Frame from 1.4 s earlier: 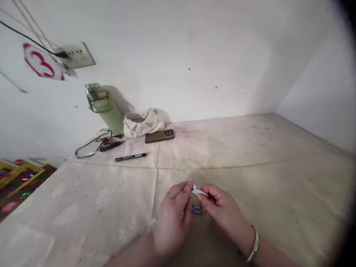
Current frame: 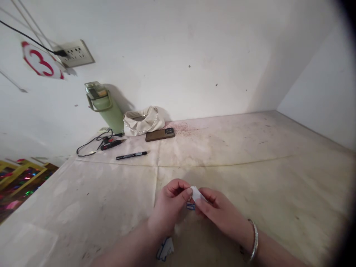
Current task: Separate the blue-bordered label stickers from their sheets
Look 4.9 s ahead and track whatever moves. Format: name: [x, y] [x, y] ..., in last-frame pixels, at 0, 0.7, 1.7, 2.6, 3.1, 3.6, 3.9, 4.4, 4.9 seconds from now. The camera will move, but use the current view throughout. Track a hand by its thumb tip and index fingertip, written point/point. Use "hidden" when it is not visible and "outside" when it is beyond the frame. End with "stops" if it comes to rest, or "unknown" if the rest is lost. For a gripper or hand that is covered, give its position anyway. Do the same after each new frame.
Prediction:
small stack of blue-bordered label sheets: [196, 194] [195, 202] [195, 193] [196, 192] [196, 191] [197, 194] stops
left hand: [193, 190]/[191, 193] [194, 190]/[191, 196] [196, 192]/[195, 194] [197, 198]/[193, 190] [196, 197]/[194, 192] [197, 201]/[194, 194] [198, 201]/[194, 193] [194, 191]/[196, 201] [196, 192]/[193, 205]
right hand: [193, 198]/[197, 208] [193, 199]/[196, 212] [195, 193]/[201, 203] [197, 190]/[199, 198] stops

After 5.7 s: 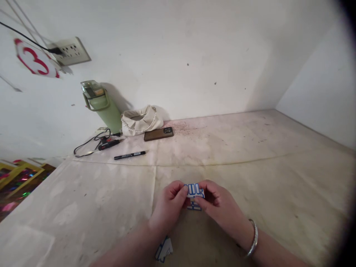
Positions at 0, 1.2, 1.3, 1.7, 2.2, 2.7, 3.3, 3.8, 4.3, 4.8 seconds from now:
left hand: [189, 186]/[188, 198] [176, 177]/[179, 186] [177, 177]/[179, 186] [179, 181]/[179, 179] [196, 199]/[195, 190] [193, 196]/[195, 190] [191, 191]/[192, 186] [191, 195]/[192, 186] [191, 195]/[192, 186] [185, 185]/[185, 178]
right hand: [193, 199]/[193, 194] [197, 185]/[200, 200] [197, 185]/[201, 200] [197, 187]/[201, 201] [197, 187]/[202, 202] [195, 193]/[197, 200] [197, 190]/[200, 199] [196, 190]/[200, 199] [196, 192]/[199, 201] [198, 189]/[202, 199]

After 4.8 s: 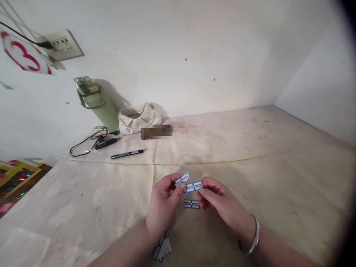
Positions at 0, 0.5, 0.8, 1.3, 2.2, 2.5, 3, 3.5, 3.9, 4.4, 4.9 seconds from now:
small stack of blue-bordered label sheets: [189, 184] [191, 186] [192, 189] [192, 190] [193, 186] [194, 185] [191, 186] [185, 181] [178, 176] [181, 177] [186, 182]
blue-bordered label sheet: [192, 204] [192, 204] [192, 204] [192, 204] [192, 204] [192, 204] [192, 204] [192, 204] [190, 205] [187, 207] [187, 199]
left hand: [184, 184]/[183, 177] [187, 192]/[188, 182] [191, 195]/[191, 185] [192, 196]/[190, 181] [189, 191]/[188, 179] [190, 192]/[188, 178] [188, 184]/[187, 186] [182, 181]/[181, 182] [175, 176]/[175, 178] [178, 178]/[178, 181] [183, 184]/[184, 185]
right hand: [196, 188]/[201, 198] [196, 188]/[199, 196] [194, 191]/[196, 200] [195, 188]/[197, 198] [196, 186]/[201, 197] [196, 186]/[199, 196] [190, 195]/[192, 194] [199, 183]/[197, 190] [196, 209]/[192, 200] [198, 209]/[197, 210] [196, 197]/[195, 202]

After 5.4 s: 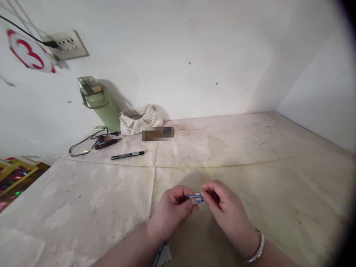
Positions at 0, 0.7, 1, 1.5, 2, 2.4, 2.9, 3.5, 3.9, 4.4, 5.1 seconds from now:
small stack of blue-bordered label sheets: [196, 197] [195, 196] [194, 197] [195, 194] [195, 197] [196, 198] [189, 190] [182, 185] [173, 178] [170, 176] [181, 185]
blue-bordered label sheet: [158, 252] [158, 252] [158, 252] [158, 252] [158, 252] [158, 252] [158, 252] [158, 252] [158, 252] [162, 252] [189, 201]
left hand: [198, 199]/[196, 202] [195, 192]/[203, 202] [199, 197]/[201, 201] [195, 193]/[196, 195] [192, 195]/[192, 198] [194, 196]/[194, 199] [190, 189]/[190, 193] [184, 182]/[184, 186] [174, 177]/[175, 180] [172, 176]/[172, 178] [183, 186]/[184, 188]
right hand: [204, 192]/[202, 195] [203, 194]/[199, 197] [202, 195]/[197, 196] [199, 194]/[200, 204] [196, 208]/[189, 195] [197, 204]/[192, 196] [193, 209]/[196, 177] [201, 198]/[197, 182] [173, 237]/[166, 228] [166, 249]/[165, 253] [190, 201]/[192, 213]

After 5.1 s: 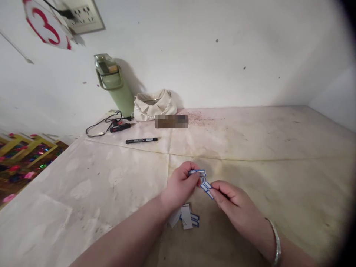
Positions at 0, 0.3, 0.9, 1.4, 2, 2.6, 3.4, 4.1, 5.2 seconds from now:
small stack of blue-bordered label sheets: [198, 172] [202, 177] [207, 181] [208, 181] [207, 180] [209, 185] [211, 183] [209, 183] [212, 180]
left hand: [201, 174]/[201, 175] [205, 180]/[208, 181] [205, 179]/[214, 183] [211, 183]/[213, 189] [208, 180]/[211, 180] [206, 177]/[209, 183] [210, 179]/[208, 181] [205, 172]/[208, 182] [213, 180]/[208, 182]
right hand: [209, 188]/[209, 199] [211, 187]/[213, 196] [216, 187]/[213, 193] [214, 188]/[211, 186] [213, 186]/[204, 182] [211, 189]/[205, 184] [212, 188]/[209, 180] [216, 180]/[216, 192] [217, 176]/[216, 188]

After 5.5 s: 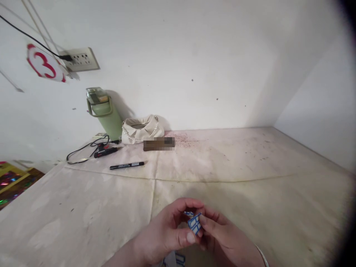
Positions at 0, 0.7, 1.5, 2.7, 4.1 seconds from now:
small stack of blue-bordered label sheets: [195, 223] [198, 228] [200, 218] [195, 215] [182, 193]
left hand: [198, 239]/[203, 209] [206, 258]/[205, 213] [201, 222]/[195, 226] [186, 199]/[198, 218] [181, 196]/[181, 201]
right hand: [199, 215]/[193, 220] [198, 214]/[192, 216] [200, 210]/[203, 220] [200, 211]/[203, 224] [175, 266]/[170, 255]

